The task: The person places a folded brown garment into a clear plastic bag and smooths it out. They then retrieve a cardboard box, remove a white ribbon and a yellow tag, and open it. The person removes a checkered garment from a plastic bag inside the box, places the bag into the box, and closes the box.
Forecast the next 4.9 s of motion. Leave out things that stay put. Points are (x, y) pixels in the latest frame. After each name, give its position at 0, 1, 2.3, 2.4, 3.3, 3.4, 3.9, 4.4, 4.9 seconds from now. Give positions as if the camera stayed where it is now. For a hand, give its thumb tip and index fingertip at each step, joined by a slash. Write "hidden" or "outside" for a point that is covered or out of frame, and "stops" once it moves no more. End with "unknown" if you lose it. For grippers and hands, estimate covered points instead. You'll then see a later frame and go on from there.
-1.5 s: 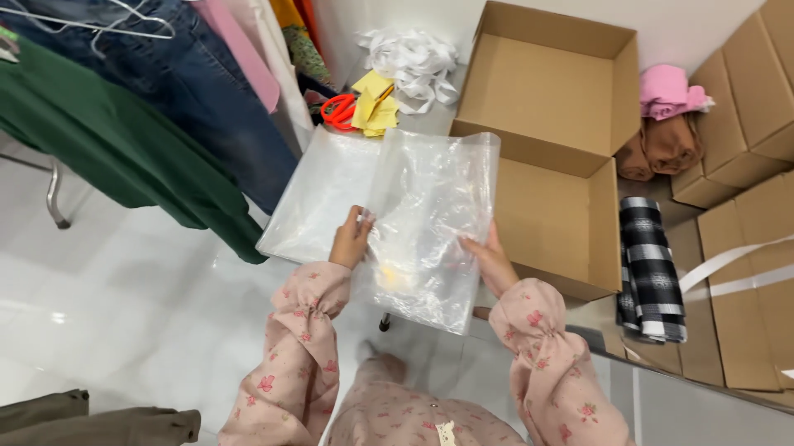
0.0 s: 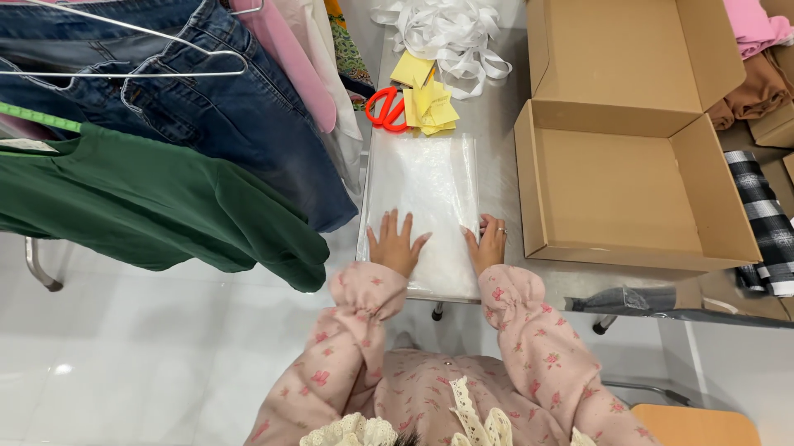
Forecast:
clear plastic bag: (426, 217) (423, 216) (439, 203) (441, 203) (444, 202) (440, 225) stops
cardboard box with hinged lid: (627, 130) (627, 130) (627, 130) (627, 130) (627, 130) (627, 130) (627, 130) (597, 140) (605, 140)
left hand: (429, 234)/(410, 216) (407, 241)/(404, 219) (397, 159)/(404, 146) (417, 163)/(409, 146) (413, 165)/(412, 149) (415, 165)/(412, 152) (521, 100)/(498, 110) (550, 55)/(515, 67) (522, 72)/(509, 75)
right hand: (463, 229)/(482, 216) (435, 258)/(455, 234) (464, 193)/(464, 172) (465, 193)/(466, 173) (473, 166)/(482, 149) (497, 163)/(503, 145) (673, 180)/(663, 162) outside outside

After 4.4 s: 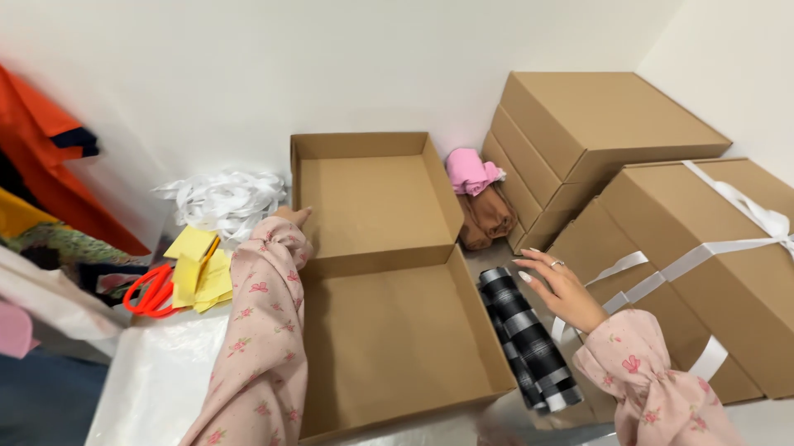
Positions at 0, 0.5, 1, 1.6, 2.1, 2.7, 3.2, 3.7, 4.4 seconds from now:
cardboard box with hinged lid: (382, 266) (389, 267) (401, 279) (426, 332) (414, 348) (410, 361) (410, 363) (411, 355) (407, 328)
left hand: (316, 203)/(298, 214) (294, 222)/(289, 223) (298, 261)/(296, 260) (315, 322)/(264, 274) outside/(321, 395) outside/(326, 419) outside/(324, 420) outside/(324, 406) (337, 410)/(291, 391)
right hand: (527, 278)/(515, 263) (541, 262)/(531, 244) (463, 242)/(477, 241) (526, 300)/(556, 253) (536, 401)/(521, 365) (524, 421)/(510, 376) (526, 420)/(511, 377) (505, 413)/(510, 381) (467, 395)/(488, 362)

